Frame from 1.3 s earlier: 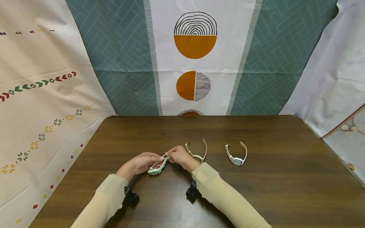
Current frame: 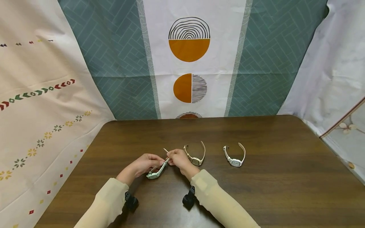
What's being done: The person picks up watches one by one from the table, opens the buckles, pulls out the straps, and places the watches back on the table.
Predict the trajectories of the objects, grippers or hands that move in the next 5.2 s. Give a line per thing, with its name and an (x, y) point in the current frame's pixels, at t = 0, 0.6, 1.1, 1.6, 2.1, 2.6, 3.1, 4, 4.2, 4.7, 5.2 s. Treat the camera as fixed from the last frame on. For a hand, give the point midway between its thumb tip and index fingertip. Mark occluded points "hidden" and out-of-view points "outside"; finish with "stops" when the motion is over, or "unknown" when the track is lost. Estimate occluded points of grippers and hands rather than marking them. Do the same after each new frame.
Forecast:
mint green wristwatch: (153, 175) (155, 177) (154, 177) (154, 178) (157, 178) (161, 176) (162, 176) (163, 180) (163, 179) (160, 178) (157, 174)
left hand: (163, 164) (163, 165) (162, 165) (158, 163) (157, 163) (156, 161) (154, 161) (155, 161) (153, 160) (148, 158) (147, 154)
right hand: (165, 156) (165, 155) (165, 155) (163, 156) (158, 165) (158, 165) (158, 166) (159, 164) stops

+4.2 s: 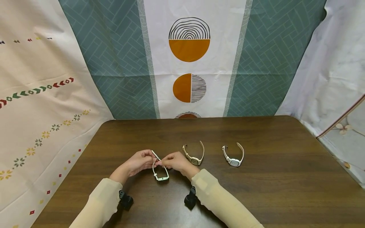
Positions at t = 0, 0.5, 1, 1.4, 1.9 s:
mint green wristwatch: (163, 179) (159, 177) (156, 174) (157, 170) (157, 166)
left hand: (153, 160) (147, 158) (147, 154) (148, 152) (148, 151)
right hand: (158, 164) (157, 164) (158, 161) (160, 158) (161, 154)

